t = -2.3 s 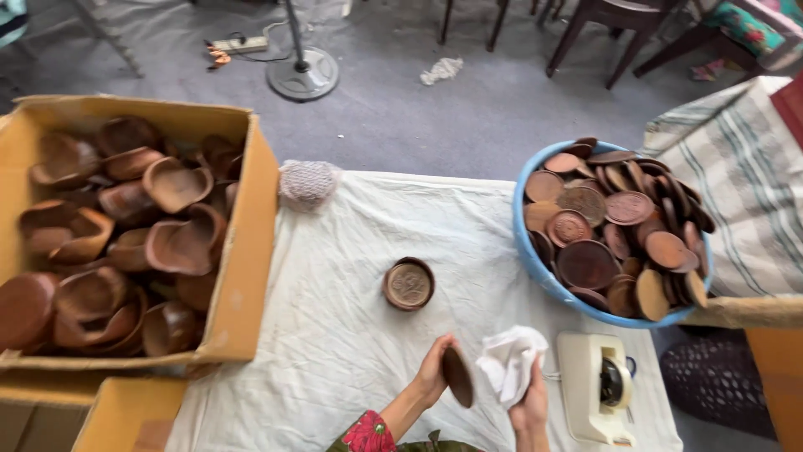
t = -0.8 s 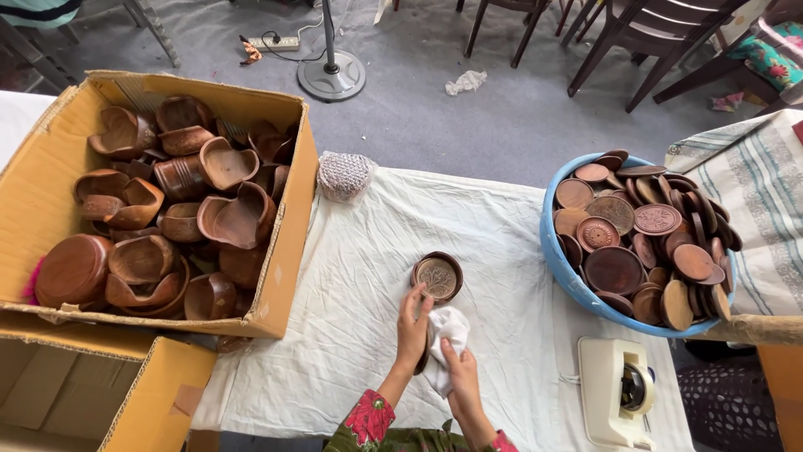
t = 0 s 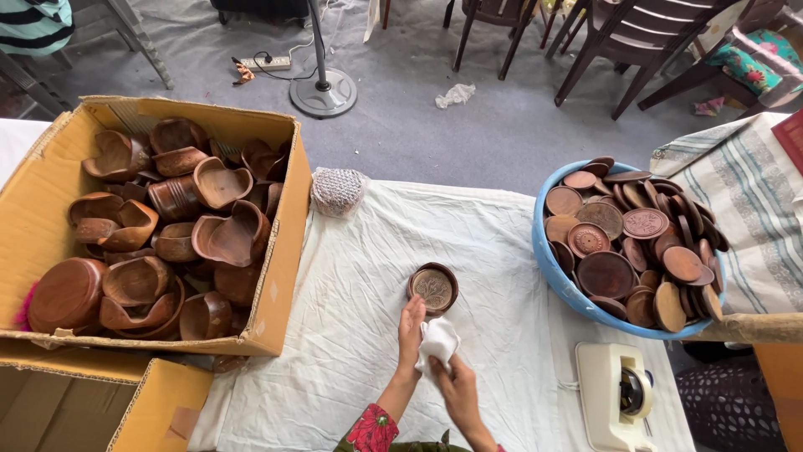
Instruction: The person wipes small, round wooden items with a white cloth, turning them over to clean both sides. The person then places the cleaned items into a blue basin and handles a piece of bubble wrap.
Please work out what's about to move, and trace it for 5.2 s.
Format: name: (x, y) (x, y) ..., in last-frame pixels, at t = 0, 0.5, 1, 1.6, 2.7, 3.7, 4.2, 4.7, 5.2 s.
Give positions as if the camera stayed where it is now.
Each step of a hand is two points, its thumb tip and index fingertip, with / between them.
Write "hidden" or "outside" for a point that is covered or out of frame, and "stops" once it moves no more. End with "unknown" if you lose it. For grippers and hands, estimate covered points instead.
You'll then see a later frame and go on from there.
round carved wooden coaster: (423, 347) hidden hidden (455, 354) (437, 290) (437, 283) stops
round carved wooden coaster: (669, 306) (669, 306) (669, 306) (669, 306) (669, 306) (669, 306) (670, 306) (601, 316) (527, 330)
white wiping cloth: (438, 343) (427, 331) (456, 314) (480, 346) (496, 367) (556, 401) (550, 393) (545, 385) (470, 335)
left hand: (419, 307)/(421, 295) (410, 312)/(444, 303) (467, 339)/(463, 303) (467, 382)/(455, 320) (445, 313)/(426, 267) (607, 311)/(607, 303) (660, 323)/(658, 317) (582, 326)/(589, 311) (471, 326)/(461, 290)
right hand: (436, 357)/(434, 348) (439, 344)/(437, 330) (477, 328)/(463, 316) (475, 346)/(473, 339) (504, 365)/(499, 358) (583, 407)/(562, 382) unknown

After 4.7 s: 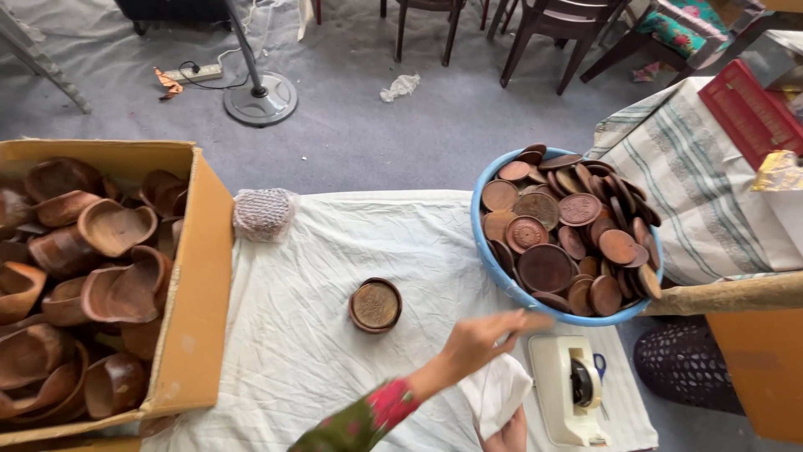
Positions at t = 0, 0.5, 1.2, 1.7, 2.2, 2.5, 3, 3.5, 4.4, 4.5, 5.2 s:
round carved wooden coaster: (532, 323) (462, 346) (375, 374) (392, 351) (380, 346) (384, 349) (392, 353) (392, 351) (403, 368) (399, 368) (394, 357)
white wiping cloth: (497, 392) (410, 354) (377, 343) (398, 325) (404, 348) (363, 349) (396, 351) (417, 343) (415, 336) (410, 341) (426, 349)
left hand: (515, 335)/(519, 319) (397, 353)/(391, 312) (357, 344)/(393, 324) (359, 347)/(374, 304) (350, 313)/(376, 299) (349, 316)/(381, 298) (397, 337)/(378, 303) (358, 323)/(390, 309) (392, 346)/(403, 329) (386, 346)/(394, 329) (403, 391)/(375, 332)
right hand: (522, 427)/(505, 404) (411, 377)/(410, 351) (378, 365)/(384, 335) (403, 338)/(394, 324) (404, 339)/(399, 332) (371, 362)/(374, 335) (416, 353)/(397, 339) (409, 350)/(412, 337) (421, 337)/(418, 330) (416, 344)/(413, 336) (425, 349)/(426, 337)

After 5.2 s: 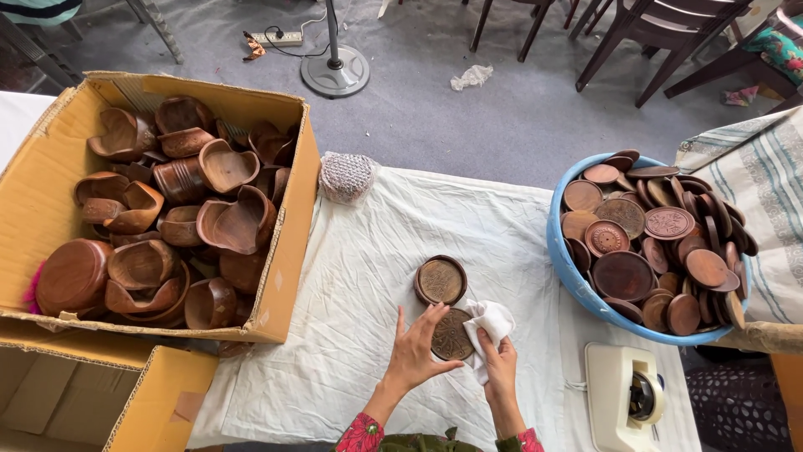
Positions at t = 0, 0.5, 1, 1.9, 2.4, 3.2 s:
round carved wooden coaster: (453, 334) (445, 279) (446, 282) (440, 281) (433, 290) (443, 290)
white wiping cloth: (489, 330) (507, 355) (503, 361) (566, 331) stops
round wooden coaster holder: (440, 281) (440, 281) (440, 281) (438, 285) (432, 295) (443, 294)
left hand: (462, 366)/(443, 306) (454, 299)/(430, 254) (454, 308)/(437, 261) (372, 362)/(352, 340) (369, 362)/(352, 340) (436, 319)/(428, 292)
right hand: (482, 332)/(483, 321) (510, 350)/(514, 341) (506, 357)/(508, 348) (433, 307)/(471, 266) (438, 323)/(438, 264) (447, 326)/(463, 296)

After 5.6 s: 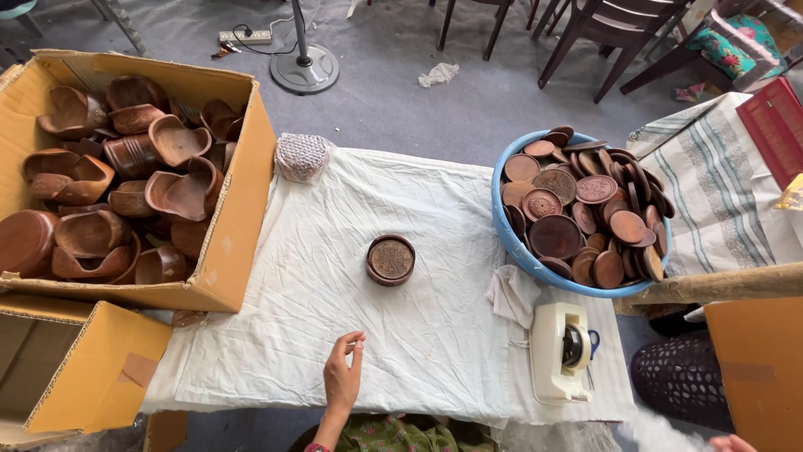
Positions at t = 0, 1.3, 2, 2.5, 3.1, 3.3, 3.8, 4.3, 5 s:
clear bubble wrap piece: hidden (364, 306) (395, 303) (414, 317) (441, 353) (437, 349) (421, 307) (412, 294) (478, 329)
left hand: (359, 342)/(359, 333) (361, 291)/(355, 284) (374, 295)/(366, 282) (394, 292)/(394, 277) (430, 338)/(429, 339) (425, 330)/(427, 334) (362, 291)/(371, 296) (341, 285)/(338, 277) (435, 339)/(440, 332)

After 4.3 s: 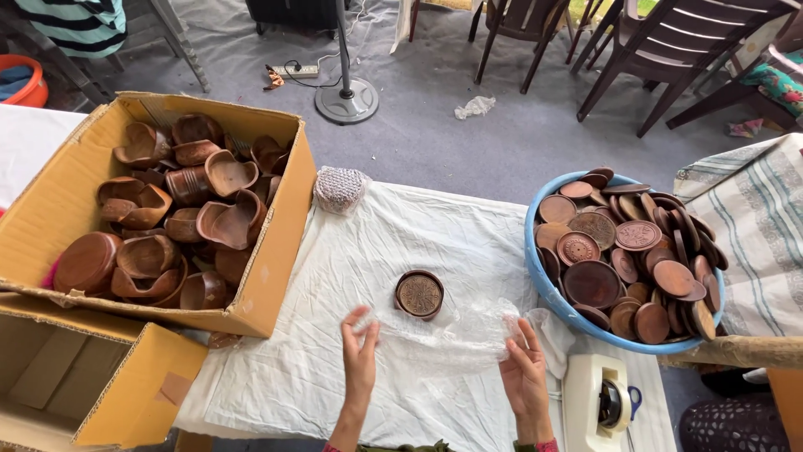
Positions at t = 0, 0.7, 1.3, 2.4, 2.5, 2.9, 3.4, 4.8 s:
clear bubble wrap piece: (442, 336) (509, 381) (486, 375) (459, 367) (448, 354) (417, 348) (411, 339) (427, 356)
left hand: (372, 322)/(370, 313) (464, 391)/(469, 381) (456, 373)/(460, 363) (424, 345)/(417, 315) (435, 346)/(425, 307) (419, 313)/(422, 303) (396, 309)/(401, 282) (385, 316)/(404, 309)
right hand: (510, 345)/(518, 321) (502, 343)/(504, 316) (509, 335)/(504, 318) (498, 333)/(496, 331) (475, 340)/(470, 328) (489, 303)/(492, 274) (446, 313)/(430, 318) (471, 313)/(474, 313)

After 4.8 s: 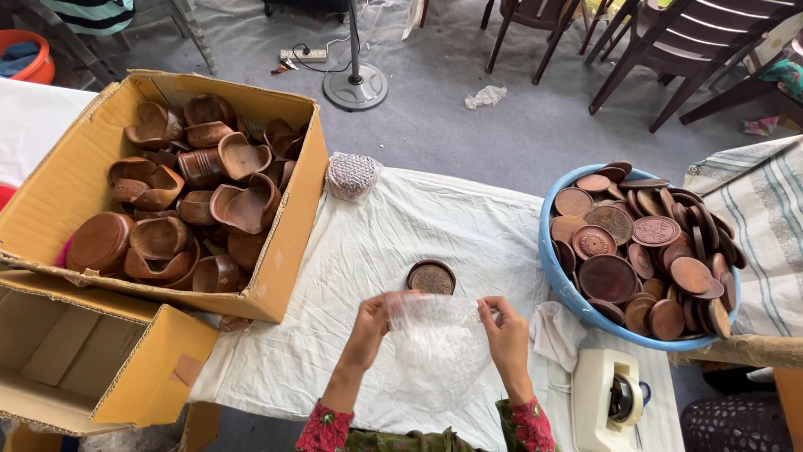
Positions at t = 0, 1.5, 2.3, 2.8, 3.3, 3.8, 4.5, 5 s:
clear bubble wrap piece: (435, 345) (456, 338) (451, 373) (430, 360) (408, 341) (444, 330) (432, 347) (421, 349)
left hand: (395, 305)/(414, 299) (445, 341)/(436, 320) (436, 343)/(428, 338) (386, 308)/(383, 312) (353, 298)/(348, 298) (443, 334)/(434, 321) (413, 330)/(408, 311) (398, 330)/(407, 319)
right hand: (480, 304)/(483, 304) (488, 318)/(467, 319) (473, 341)/(463, 330) (471, 353)/(471, 352) (467, 317)/(471, 314) (440, 316)/(443, 308) (460, 326)/(459, 315) (456, 330)/(444, 328)

